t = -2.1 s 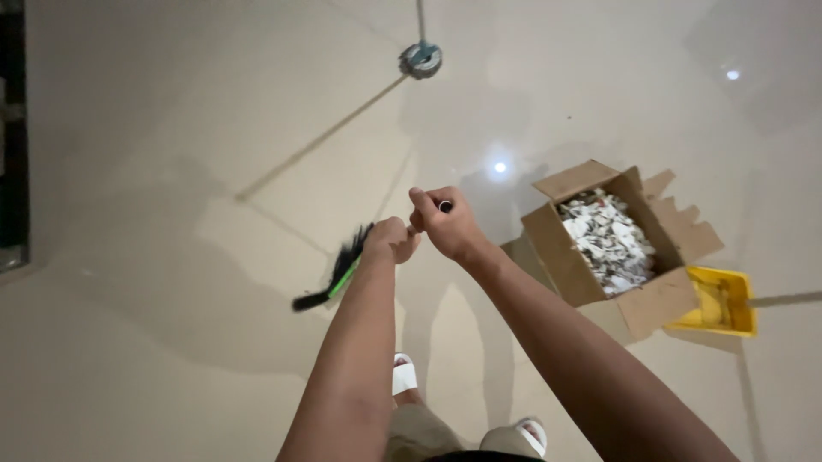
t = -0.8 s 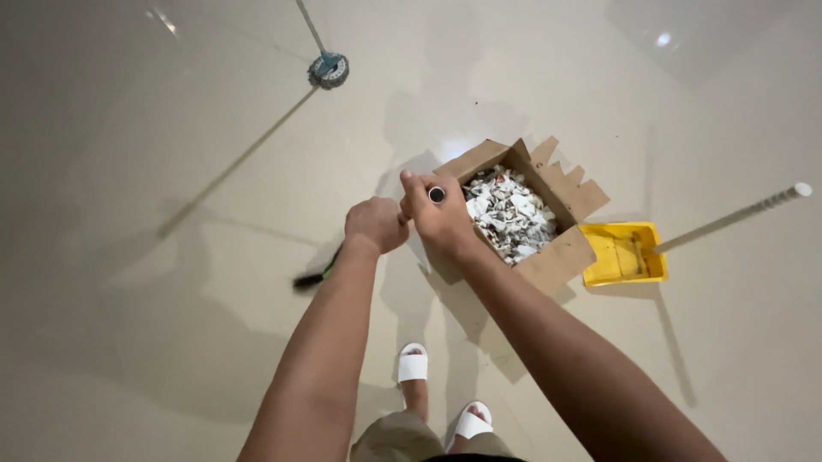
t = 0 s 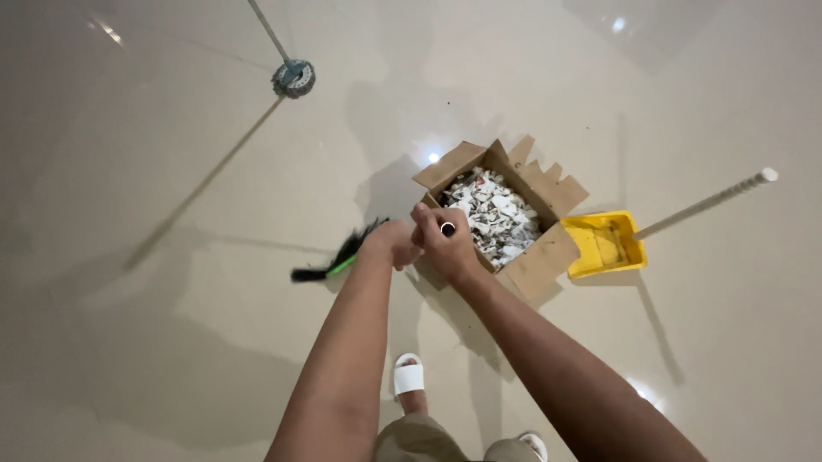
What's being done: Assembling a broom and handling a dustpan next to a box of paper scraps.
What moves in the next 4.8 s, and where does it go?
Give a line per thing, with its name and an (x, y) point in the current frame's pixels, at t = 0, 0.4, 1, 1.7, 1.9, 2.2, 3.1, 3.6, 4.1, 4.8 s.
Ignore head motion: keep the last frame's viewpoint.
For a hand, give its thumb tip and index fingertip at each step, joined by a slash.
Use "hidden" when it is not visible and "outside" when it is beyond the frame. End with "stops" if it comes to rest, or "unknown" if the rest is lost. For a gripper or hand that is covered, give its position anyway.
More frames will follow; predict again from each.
green broom with black bristles: (343, 262) (475, 328) (562, 423) outside (185, 435) (157, 396) (332, 436) outside (643, 418) outside
left hand: (421, 248)/(411, 252) (509, 287)/(491, 280) (569, 337)/(552, 344) (318, 357)/(315, 365) (268, 344)/(271, 361) (240, 349)/(241, 363) (383, 355)/(366, 367) (575, 342)/(539, 347) (653, 358)/(600, 347) (647, 421)/(611, 417)
right hand: (418, 206)/(416, 238) (512, 238)/(512, 282) (614, 320)/(617, 351) (282, 362)/(309, 389) (225, 356)/(256, 382) (180, 371)/(204, 391) (372, 339)/(396, 367) (572, 313)/(581, 329) (688, 335)/(672, 326) outside

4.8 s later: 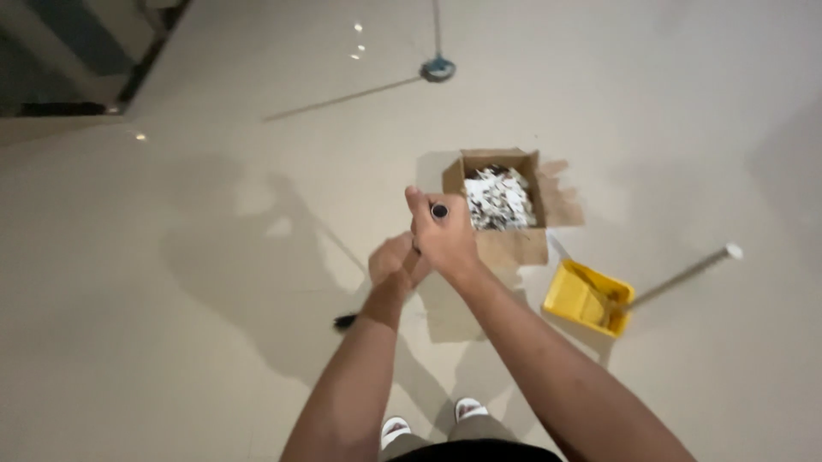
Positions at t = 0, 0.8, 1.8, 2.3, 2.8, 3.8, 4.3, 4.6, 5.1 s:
green broom with black bristles: (349, 321) (399, 304) outside outside outside outside outside outside (323, 360)
left hand: (435, 241)/(423, 248) (374, 252)/(355, 251) (289, 444)/(287, 429) (290, 445)/(285, 435) outside outside outside (259, 445)/(267, 439) (277, 304)/(280, 311)
right hand: (411, 189)/(416, 229) (326, 230)/(359, 245) outside outside outside outside outside outside (132, 339)/(168, 326)

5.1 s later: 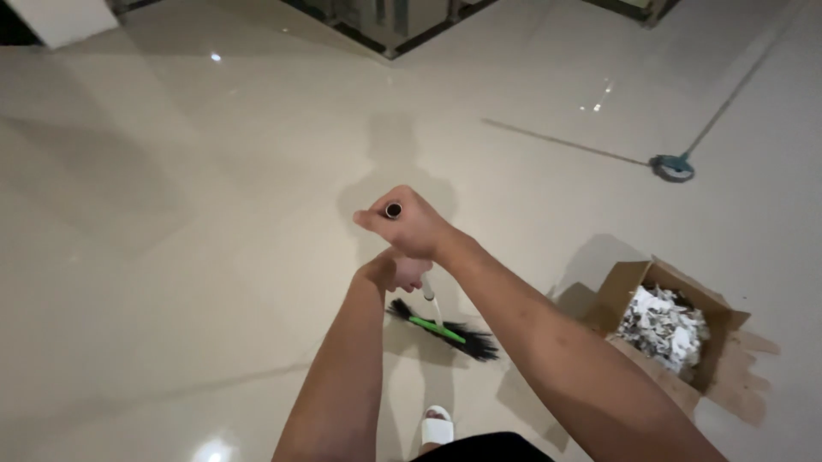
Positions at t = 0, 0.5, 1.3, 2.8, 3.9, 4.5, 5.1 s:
green broom with black bristles: (439, 329) (462, 238) (416, 99) outside (498, 13) (533, 75) (511, 16)
left hand: (430, 260)/(425, 267) (478, 181)/(468, 197) (438, 77)/(440, 86) (471, 5)/(468, 15) (528, 36)/(528, 44) (559, 90)/(560, 96) (511, 40)/(499, 45)
right hand: (357, 213)/(375, 221) (420, 123)/(452, 149) (420, 4)/(426, 22) outside outside (570, 16)/(568, 35) outside

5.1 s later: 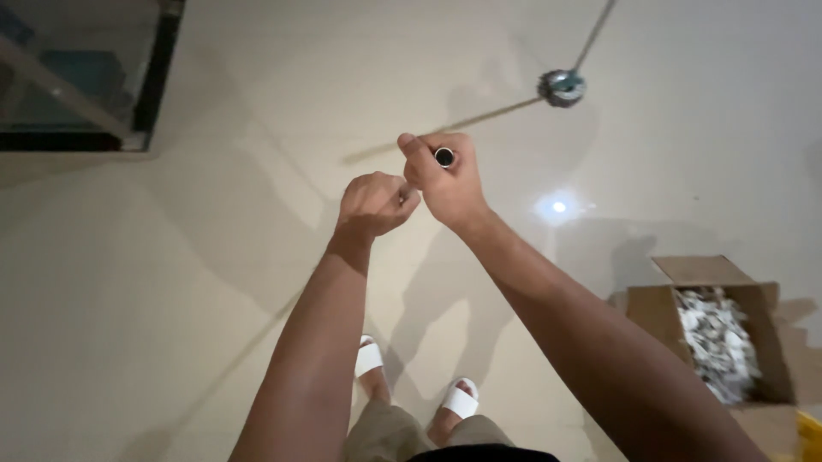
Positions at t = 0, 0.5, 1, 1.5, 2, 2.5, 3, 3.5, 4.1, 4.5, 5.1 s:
green broom with black bristles: (405, 195) (258, 190) (272, 217) (464, 255) (570, 398) (518, 416) (369, 373) (244, 452) outside outside outside
left hand: (410, 199)/(393, 212) (289, 221)/(287, 213) (317, 234)/(315, 226) (480, 262)/(473, 261) (591, 318)/(587, 316) (543, 330)/(525, 318) (370, 363)/(362, 360) (321, 377)/(318, 375) (504, 416)/(487, 425) (667, 436)/(639, 421) outside
right hand: (405, 138)/(429, 178) (253, 192)/(265, 211) (271, 211)/(288, 233) (490, 253)/(498, 286) (672, 342)/(677, 381) (625, 348)/(616, 360) (374, 367)/(377, 390) (290, 452)/outside (555, 440)/outside outside outside

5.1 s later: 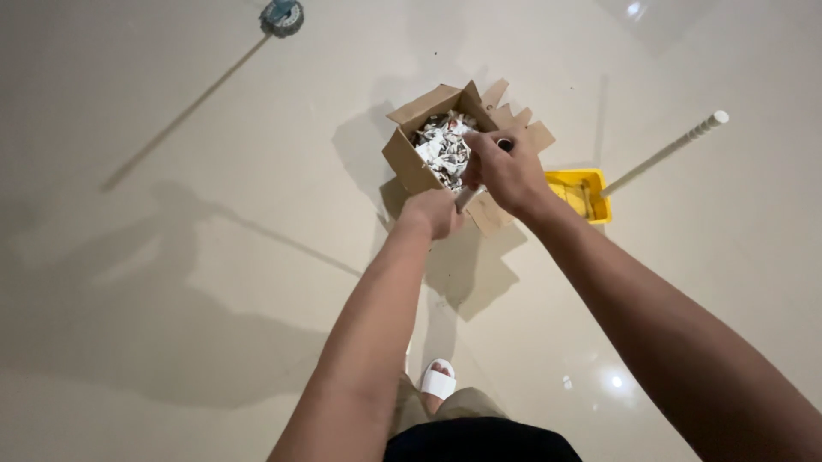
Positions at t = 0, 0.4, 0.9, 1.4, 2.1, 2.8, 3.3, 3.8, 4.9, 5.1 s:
green broom with black bristles: (462, 200) (436, 147) (336, 157) (379, 220) (518, 325) (285, 398) outside outside outside outside
left hand: (460, 212)/(452, 214) (436, 165)/(419, 168) (405, 180)/(395, 179) (452, 206)/(446, 205) (540, 270)/(516, 271) (299, 375)/(293, 382) outside outside (347, 385)/(341, 399) outside
right hand: (469, 128)/(472, 167) (456, 66)/(442, 102) (407, 138)/(401, 165) (481, 160)/(467, 196) (604, 224)/(585, 265) (234, 394)/(270, 422) outside outside (251, 461)/(321, 446) outside

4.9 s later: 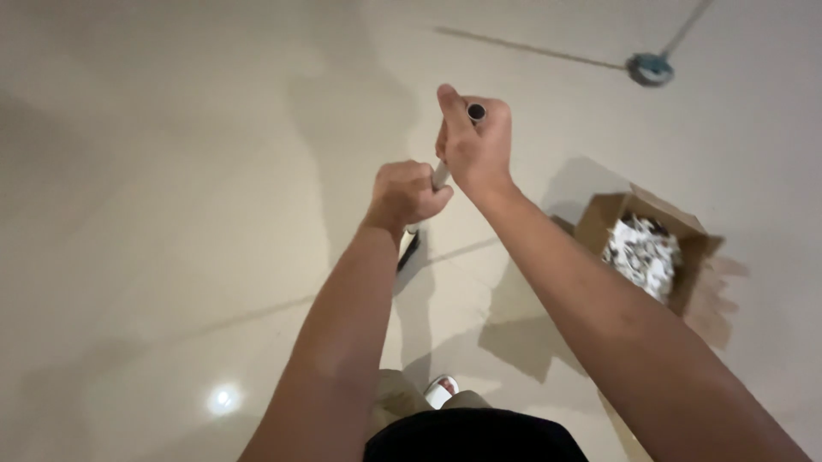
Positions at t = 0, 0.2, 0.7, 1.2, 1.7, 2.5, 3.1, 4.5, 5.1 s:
green broom with black bristles: (410, 244) (333, 219) (19, 195) outside outside (254, 274) (240, 270) (21, 342) (270, 411)
left hand: (444, 193)/(426, 198) (365, 171)/(350, 178) (144, 153)/(134, 169) (58, 223)/(64, 230) (67, 233)/(71, 248) (291, 226)/(275, 233) (273, 208)/(262, 210) (140, 276)/(147, 306) (348, 301)/(337, 318)
right hand: (442, 89)/(451, 143) (333, 66)/(349, 125) (26, 94)/(60, 134) outside outside (211, 163)/(250, 205) (176, 143)/(227, 187) (28, 269)/(75, 299) (308, 283)/(347, 320)

